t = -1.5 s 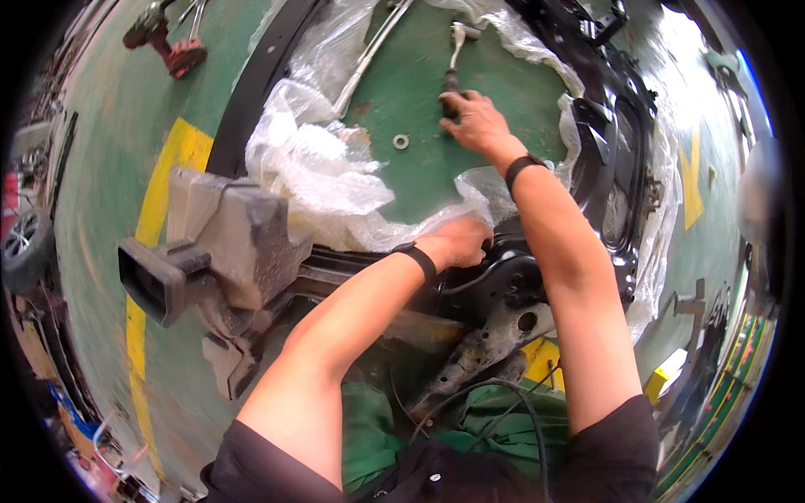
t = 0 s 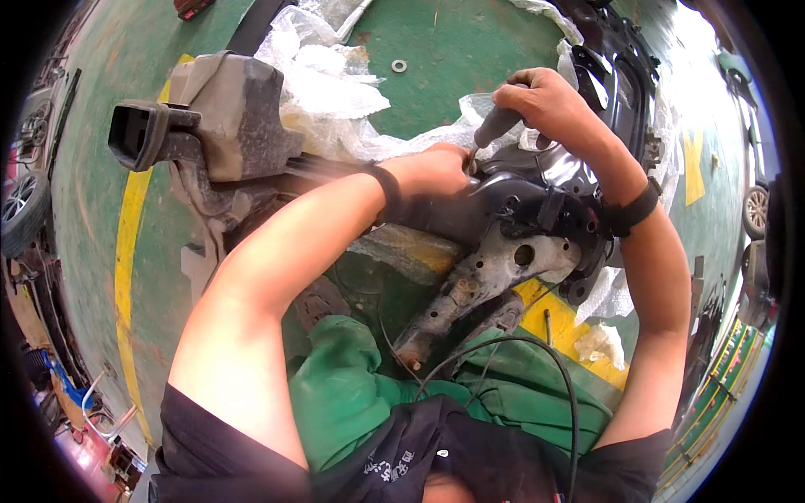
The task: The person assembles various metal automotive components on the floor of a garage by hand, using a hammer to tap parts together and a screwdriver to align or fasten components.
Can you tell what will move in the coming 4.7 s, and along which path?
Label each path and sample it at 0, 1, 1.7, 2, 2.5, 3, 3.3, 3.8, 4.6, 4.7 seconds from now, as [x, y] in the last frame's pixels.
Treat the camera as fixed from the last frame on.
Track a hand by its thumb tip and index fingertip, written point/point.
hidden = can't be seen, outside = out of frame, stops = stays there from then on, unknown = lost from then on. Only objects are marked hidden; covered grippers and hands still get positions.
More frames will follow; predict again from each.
ratchet wrench with dark handle: [485, 135] [489, 179] [487, 121] [481, 112] [498, 191] [483, 114] [483, 151] [483, 122] [466, 109] [484, 120]
left hand: [477, 183]/[474, 175] [464, 190]/[470, 173] [484, 152]/[466, 155] [485, 142]/[471, 157] [483, 187]/[470, 181] [489, 154]/[474, 159] [477, 168]/[464, 171] [487, 141]/[472, 150] [471, 131]/[457, 142] [485, 140]/[472, 150]
right hand: [500, 92]/[503, 104] [504, 187]/[519, 160] [542, 171]/[543, 154] [479, 251]/[490, 239] [481, 258]/[493, 238] [556, 199]/[562, 185] [504, 167]/[497, 154] [465, 183]/[454, 169] [469, 185]/[462, 170] [469, 180]/[464, 167]

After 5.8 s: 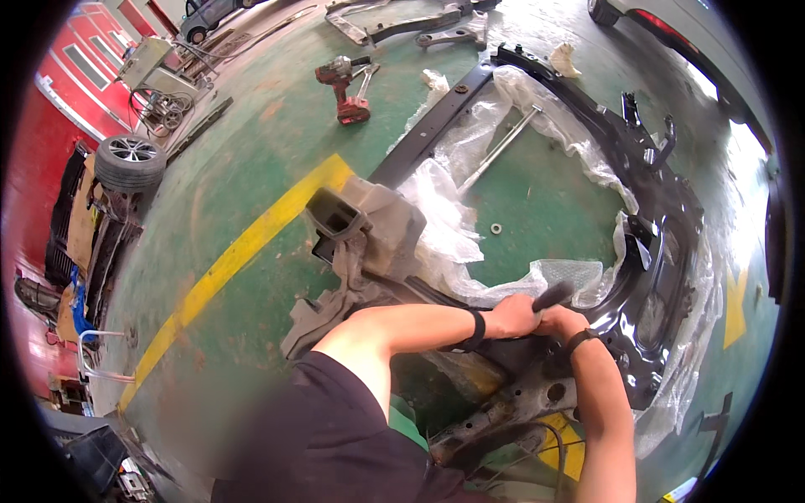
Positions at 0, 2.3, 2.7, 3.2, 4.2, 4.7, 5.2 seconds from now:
ratchet wrench with dark handle: [541, 303] [508, 245] [509, 249] [515, 253] stops
left hand: [539, 313]/[533, 314] [511, 265]/[504, 274] [513, 277]/[505, 281] [517, 330]/[521, 325] stops
right hand: [527, 327]/[529, 320] [524, 318]/[525, 315] [525, 320]/[527, 318] [607, 269]/[614, 272] [583, 397]/[574, 404] [579, 401]/[570, 410] [578, 404]/[569, 409]

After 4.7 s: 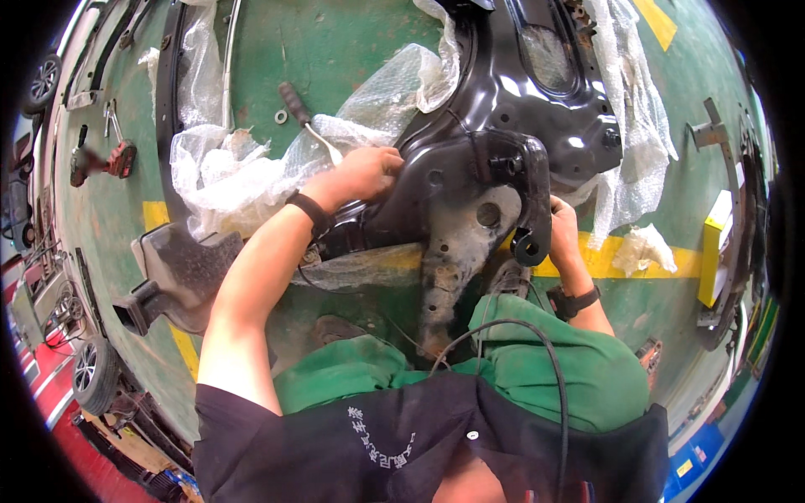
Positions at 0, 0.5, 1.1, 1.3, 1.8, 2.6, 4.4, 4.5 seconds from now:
left hand: [392, 181]/[400, 168] [391, 182]/[401, 168] [387, 181]/[396, 170] [385, 179]/[394, 168] [383, 178]/[392, 170] [388, 178]/[395, 168] [358, 145]/[338, 145] [360, 141]/[338, 147]
right hand: [533, 196]/[532, 210] [535, 199]/[530, 209] [532, 198]/[533, 214] [529, 199]/[533, 215] [528, 203]/[531, 216] [579, 184]/[575, 182] [649, 145]/[645, 134] [634, 122]/[629, 107]

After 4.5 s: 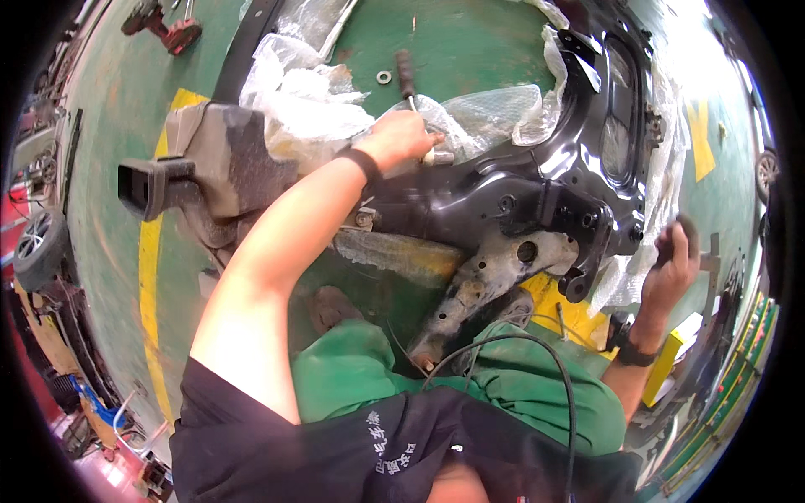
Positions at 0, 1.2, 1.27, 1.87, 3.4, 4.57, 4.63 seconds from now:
ratchet wrench with dark handle: [413, 104] [460, 113] [459, 111] [469, 119] [466, 138] [475, 123] [470, 131]
left hand: [439, 139]/[411, 134] [464, 154]/[456, 148] [463, 158]/[455, 151] [460, 183]/[474, 176] [454, 186]/[450, 171] [468, 176]/[452, 174] [464, 181]/[448, 178]
right hand: [667, 221]/[666, 210] [444, 97]/[456, 112] [442, 97]/[453, 110] [459, 98]/[467, 116] [462, 113]/[474, 119] [476, 86]/[479, 90] [470, 114]/[473, 110]

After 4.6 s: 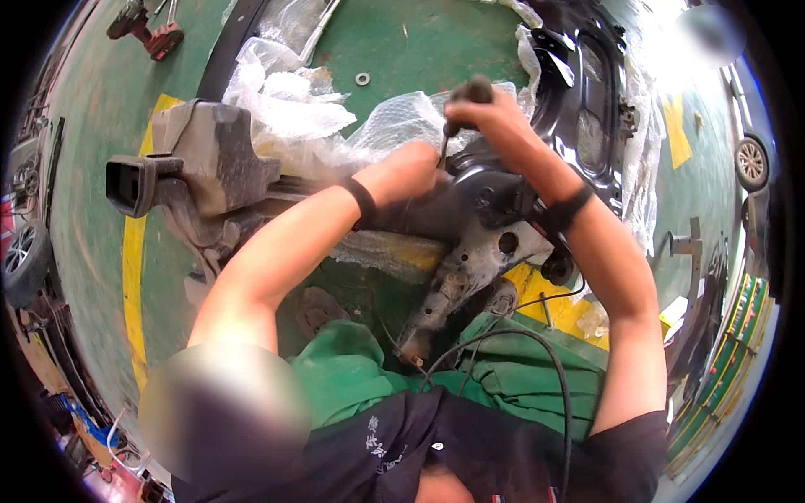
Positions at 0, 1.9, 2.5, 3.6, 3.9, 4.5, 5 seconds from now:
ratchet wrench with dark handle: [453, 126] [461, 116] [464, 115] [456, 153] [474, 117] [463, 134] [464, 131]
left hand: [447, 176]/[432, 174] [477, 198]/[439, 175] stops
right hand: [452, 110]/[456, 106] [462, 76]/[469, 74] [468, 75]/[474, 77] [463, 97]/[486, 104] [477, 64]/[488, 73] [466, 96]/[486, 100] [466, 92]/[483, 101]

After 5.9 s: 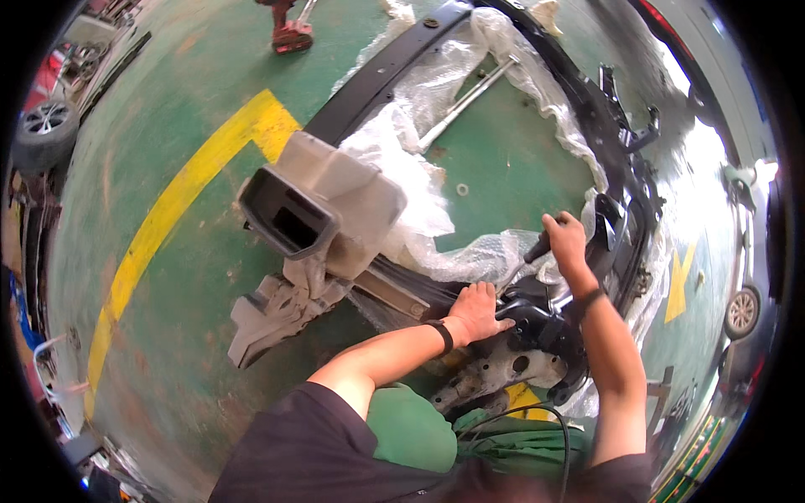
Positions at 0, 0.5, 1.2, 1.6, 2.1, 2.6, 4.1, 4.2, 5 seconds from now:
ratchet wrench with dark handle: [528, 258] [529, 261] [515, 296] [509, 309] [508, 307] [516, 290] [523, 286] [506, 315] [517, 306]
right hand: [544, 216]/[550, 227] [545, 217]/[550, 231] [518, 289]/[529, 293] [508, 309]/[520, 313] [508, 304]/[522, 309] [518, 278]/[527, 281] [535, 261]/[541, 265] [513, 312]/[522, 312] [531, 280]/[543, 281]

